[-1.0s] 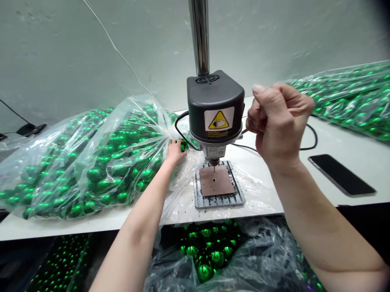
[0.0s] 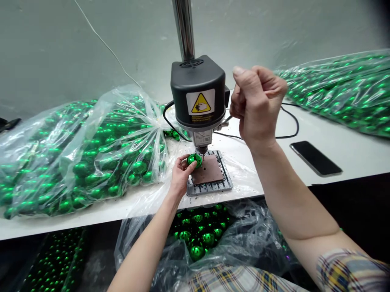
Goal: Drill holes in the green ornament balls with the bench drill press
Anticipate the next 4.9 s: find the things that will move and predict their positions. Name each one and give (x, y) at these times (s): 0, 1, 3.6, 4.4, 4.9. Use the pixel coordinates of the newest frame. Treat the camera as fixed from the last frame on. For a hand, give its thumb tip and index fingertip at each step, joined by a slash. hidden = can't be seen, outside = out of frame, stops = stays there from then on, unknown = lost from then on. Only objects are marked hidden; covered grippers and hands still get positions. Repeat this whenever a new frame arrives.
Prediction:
green ornament ball: (194, 161) (205, 165) hidden hidden hidden
green ornament ball: hidden hidden (174, 135) (197, 161) (206, 165)
left hand: (197, 162)/(189, 156) (210, 170)/(204, 158) (182, 134)/(178, 130) (198, 161)/(189, 158) (210, 171)/(203, 159)
right hand: (235, 62)/(246, 103) (238, 58)/(248, 99) (228, 65)/(242, 94) (229, 62)/(246, 89) (230, 61)/(247, 88)

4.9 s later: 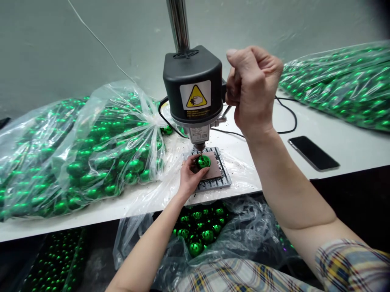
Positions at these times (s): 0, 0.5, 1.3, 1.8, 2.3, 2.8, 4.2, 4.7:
drill press feed lever: (229, 108) (227, 116) (228, 125) (227, 113) (224, 105) (225, 104) (229, 107) (228, 107)
green ornament ball: hidden hidden hidden hidden hidden (170, 134) (184, 161) (194, 159)
left hand: (208, 168)/(200, 156) (208, 168)/(200, 156) (208, 168)/(200, 156) (206, 168)/(198, 159) (170, 144)/(176, 140) (175, 135)/(174, 132) (181, 159)/(179, 155) (197, 162)/(189, 153)
right hand: (226, 51)/(245, 81) (233, 64)/(247, 107) (236, 129)/(253, 151) (230, 76)/(245, 103) (223, 59)/(236, 85) (223, 57)/(240, 85) (222, 48)/(244, 77) (222, 48)/(245, 76)

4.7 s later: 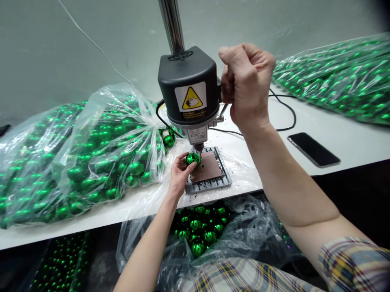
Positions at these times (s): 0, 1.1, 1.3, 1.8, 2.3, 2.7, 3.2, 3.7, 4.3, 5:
drill press feed lever: (225, 107) (225, 114) (223, 119) (225, 126) (226, 130) (223, 112) (222, 110) (223, 112) (227, 111) (226, 112)
green ornament ball: (193, 160) (203, 163) (203, 163) (203, 163) (203, 164) (198, 194) hidden hidden hidden hidden
green ornament ball: (169, 140) (169, 140) (169, 140) (169, 140) (169, 140) (169, 140) (164, 135) (176, 159) (190, 158) (203, 162)
left hand: (196, 163)/(189, 154) (209, 169)/(200, 156) (208, 170)/(200, 156) (209, 170)/(200, 156) (209, 170)/(200, 157) (204, 200)/(194, 187) (179, 139)/(176, 134) (171, 153)/(176, 153) (185, 155)/(181, 153) (208, 169)/(201, 156)
right hand: (216, 49)/(241, 76) (224, 61)/(245, 98) (227, 77)/(244, 114) (234, 129)/(250, 149) (230, 146)/(248, 160) (222, 64)/(239, 94) (221, 61)/(237, 95) (224, 48)/(240, 95) (227, 45)/(242, 93) (225, 56)/(246, 93)

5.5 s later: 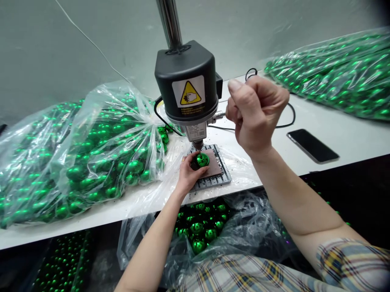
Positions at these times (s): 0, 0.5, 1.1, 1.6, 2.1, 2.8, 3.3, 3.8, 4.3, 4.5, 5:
drill press feed lever: (225, 114) (226, 121) (224, 110) (220, 105) (222, 104) (224, 106) (224, 110) (223, 112) (223, 108) stops
green ornament ball: hidden hidden hidden (162, 132) (169, 150) (197, 158) (200, 159) (187, 157) (193, 157) (199, 158) (193, 157)
left hand: (208, 167)/(199, 152) (208, 167)/(200, 152) (204, 171)/(194, 161) (173, 139)/(176, 136) (163, 144)/(166, 141) (202, 163)/(193, 152) (205, 165)/(196, 152) (193, 159)/(181, 150) (193, 157)/(187, 152) (202, 160)/(194, 154) (193, 158)/(186, 153)
right hand: (231, 81)/(245, 117) (230, 123)/(246, 144) (225, 76)/(241, 109) (219, 44)/(237, 89) (223, 41)/(239, 89) (230, 34)/(241, 85) (232, 59)/(244, 103) (225, 61)/(242, 99) (223, 47)/(243, 81) stops

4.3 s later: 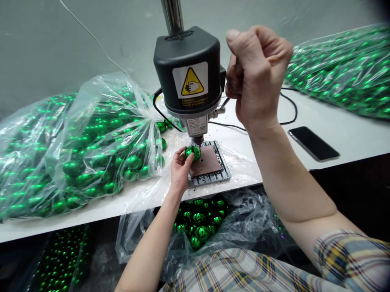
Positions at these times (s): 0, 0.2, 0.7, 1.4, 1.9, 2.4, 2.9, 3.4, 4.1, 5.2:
drill press feed lever: (227, 101) (227, 100) (227, 100) (227, 97) (227, 108) (228, 116) (226, 107) (224, 97) (226, 97) (227, 98)
green ornament ball: (193, 153) (198, 154) (193, 154) (203, 156) (202, 156) (202, 157) (202, 157) hidden hidden hidden
green ornament ball: hidden hidden hidden hidden hidden hidden hidden hidden (170, 150) (201, 156)
left hand: (193, 153)/(186, 148) (202, 156)/(194, 150) (193, 154)/(186, 149) (208, 162)/(199, 151) (208, 161)/(200, 152) (208, 162)/(199, 151) (206, 162)/(198, 153) (170, 153)/(179, 147) (164, 148)/(168, 148) (207, 161)/(198, 152)
right hand: (229, 31)/(249, 70) (231, 31)/(250, 70) (228, 30)/(248, 68) (227, 21)/(242, 57) (234, 66)/(252, 105) (235, 114)/(253, 139) unknown

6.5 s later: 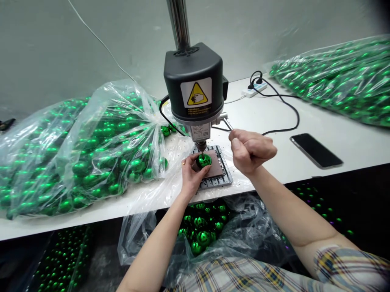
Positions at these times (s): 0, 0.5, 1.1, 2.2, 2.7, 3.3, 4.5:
drill press feed lever: (230, 127) (228, 109) (228, 109) (230, 108) (230, 109) (230, 110) (230, 123)
green ornament ball: (204, 161) (201, 231) hidden hidden hidden hidden hidden
green ornament ball: (164, 164) (164, 164) (167, 159) (186, 158) (201, 159) (205, 162) (205, 161)
left hand: (209, 166)/(200, 156) (203, 205)/(198, 194) (170, 163)/(170, 153) (187, 157)/(181, 151) (205, 166)/(199, 152) (211, 167)/(201, 155) (211, 167)/(202, 155)
right hand: (232, 142)/(251, 158) (226, 46)/(243, 87) (230, 44)/(244, 90) (232, 47)/(249, 89) (233, 46)/(251, 87) (233, 42)/(250, 89) (236, 125)/(250, 146)

